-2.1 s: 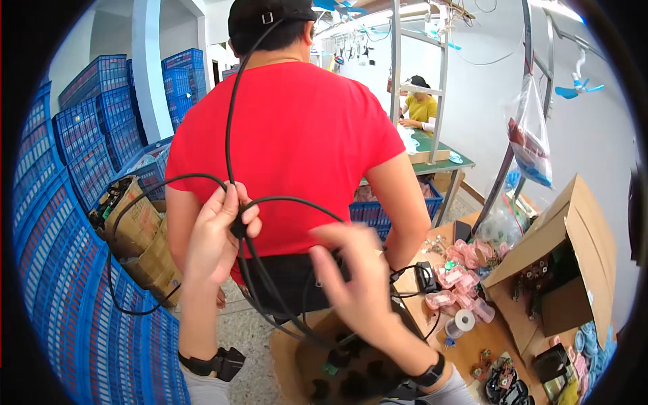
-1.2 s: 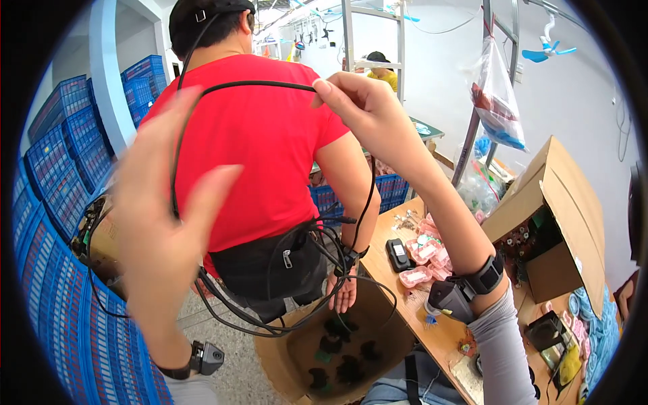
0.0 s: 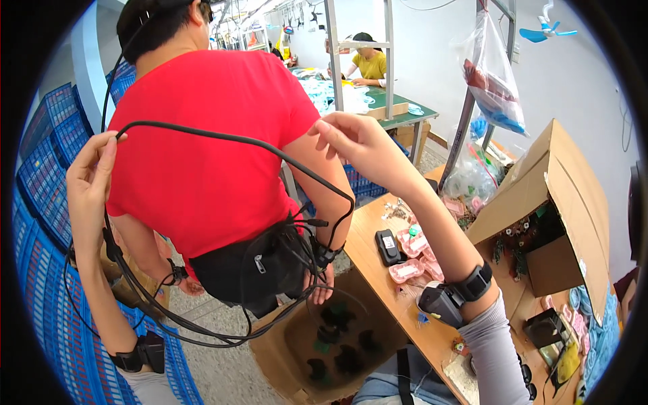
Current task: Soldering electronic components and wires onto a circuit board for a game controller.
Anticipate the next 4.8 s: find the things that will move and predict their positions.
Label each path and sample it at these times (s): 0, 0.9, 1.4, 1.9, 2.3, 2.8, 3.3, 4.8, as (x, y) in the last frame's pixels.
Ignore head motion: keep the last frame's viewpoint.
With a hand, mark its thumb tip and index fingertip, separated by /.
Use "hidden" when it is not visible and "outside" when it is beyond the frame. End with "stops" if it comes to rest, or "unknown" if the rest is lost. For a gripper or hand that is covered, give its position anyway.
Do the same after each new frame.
black cable bundle: (109, 243) (134, 254) (124, 249) (131, 253) (137, 253) (141, 252) (148, 245) (136, 233)
left hand: (113, 138)/(124, 132) (146, 154)/(155, 166) (117, 154)/(128, 179) (133, 160)/(143, 183) (137, 159)/(148, 177) (146, 160)/(156, 177) (153, 156)/(162, 174) (125, 153)/(134, 128)
right hand: (315, 116)/(308, 134) (315, 130)/(317, 150) (349, 110)/(358, 99) (410, 117)/(393, 97) (372, 161)/(371, 149) (334, 224)/(333, 178) (319, 204)/(322, 178) (214, 98)/(213, 90)

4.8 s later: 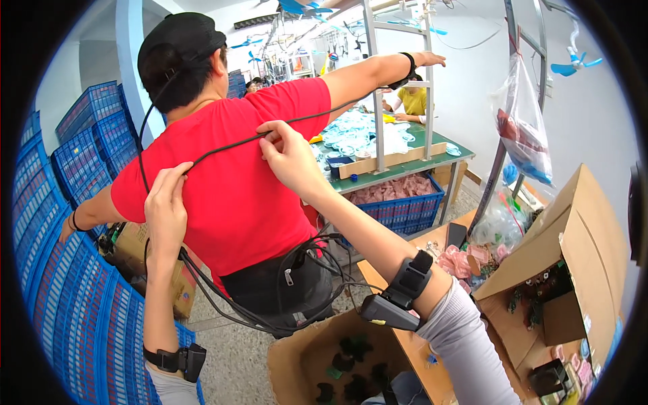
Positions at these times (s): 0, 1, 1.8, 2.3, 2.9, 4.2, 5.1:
black cable bundle: (182, 253) (193, 254) (234, 255) (246, 254) (243, 256) (264, 261) (260, 260)
left hand: (178, 181)/(187, 160) (196, 186)/(206, 168) (170, 250)/(168, 243) (198, 192)/(189, 187) (209, 185)/(198, 181) (225, 202)/(232, 196) (214, 194)/(211, 188)
right hand: (263, 143)/(262, 134) (217, 186)/(212, 177) (220, 174)/(222, 169) (218, 175)/(217, 168) (219, 185)/(213, 177) (223, 186)/(224, 178) (228, 190)/(226, 180)

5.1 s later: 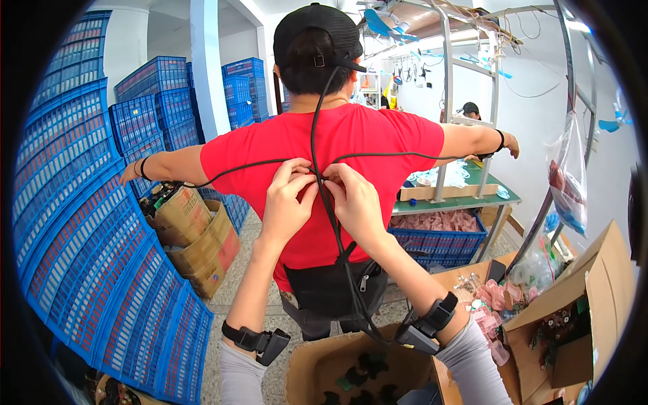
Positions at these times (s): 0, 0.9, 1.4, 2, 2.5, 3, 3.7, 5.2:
black cable bundle: (345, 253) (339, 250) (338, 248) (302, 234) (305, 229) (332, 241) (338, 240) (340, 245)
blue binder clip: (458, 377) (458, 377) (458, 377) (458, 377) (458, 377) (457, 376) (471, 306) hidden
left hand: (314, 184)/(312, 178) (315, 187)/(313, 171) (309, 185)/(307, 173) (287, 170)/(293, 157) (292, 166)/(295, 156) (317, 177)/(313, 169) (317, 177)/(316, 166) (320, 180)/(319, 169)
right hand: (331, 184)/(332, 174) (337, 188)/(338, 176) (337, 186)/(328, 167) (381, 367)/(384, 356) (445, 385)/(459, 383) (453, 390)/(462, 382) (478, 302)/(475, 291) (445, 262)/(441, 249)

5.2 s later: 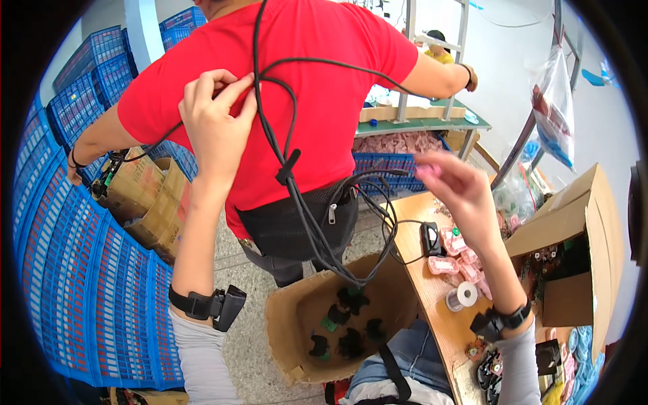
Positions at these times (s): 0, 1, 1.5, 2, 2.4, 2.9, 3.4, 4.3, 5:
black cable bundle: (288, 169) (304, 172) (308, 175) (316, 180) (313, 180) (314, 181) (321, 171) (338, 164) (359, 154)
pink binder clip: (426, 172) (296, 82) (294, 84) (310, 85) (305, 90) (300, 80) (302, 83) (300, 81) (130, 138)
left hand: (252, 92)/(250, 77) (257, 94)/(253, 79) (261, 91)/(245, 80) (272, 89)/(244, 90) (271, 91)/(255, 92) (264, 85)/(233, 89) (269, 82)/(240, 86) (270, 82)/(261, 77) (219, 273)/(208, 257)
right hand: (426, 180)/(419, 164) (298, 78)/(288, 65) (301, 76)/(287, 70) (313, 72)/(307, 68) (313, 75)/(302, 71) (295, 68)/(295, 64) (315, 73)/(299, 73) (305, 78)/(303, 73) (453, 260)/(450, 258)

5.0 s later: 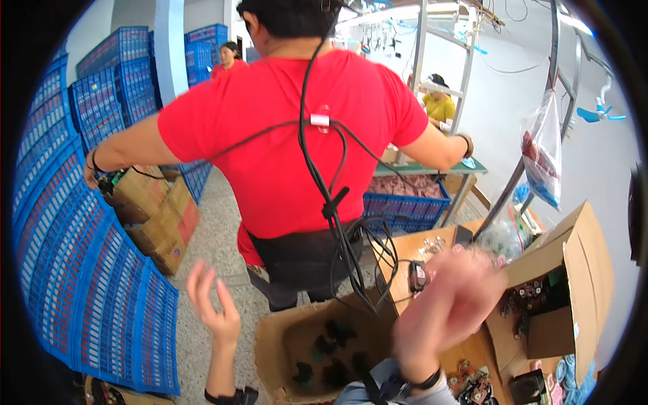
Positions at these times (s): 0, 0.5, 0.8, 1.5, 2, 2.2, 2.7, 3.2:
black cable bundle: (332, 206) (332, 206) (332, 206) (291, 221) (144, 226) (111, 204) (147, 203) (156, 192)
left hand: (223, 285)/(215, 269) (272, 378)/(270, 372) (304, 359)/(302, 354) (335, 370)/(313, 334) (191, 325)/(192, 308) (152, 301)/(156, 282) (200, 258)/(187, 252) (201, 260)/(190, 249)
right hand: (425, 283)/(422, 280) (366, 303)/(367, 297) (370, 279)/(379, 258) (371, 286)/(377, 265) (305, 365)/(301, 336) (295, 399)/(279, 377) (313, 290)/(307, 284) (321, 277)/(315, 271)

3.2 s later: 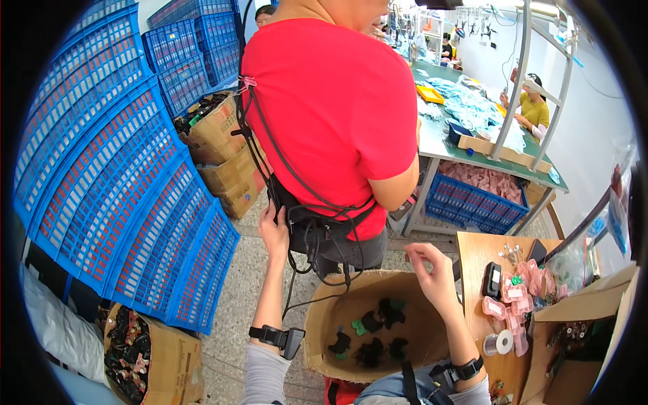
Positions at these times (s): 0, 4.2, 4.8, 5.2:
black cable bundle: (244, 132) hidden (270, 126) (270, 126)
blue binder clip: hidden hidden (382, 346) (384, 305)
left hand: (281, 210)/(270, 197) (361, 317)/(359, 318) (386, 351)/(380, 328) (293, 278)/(276, 250)

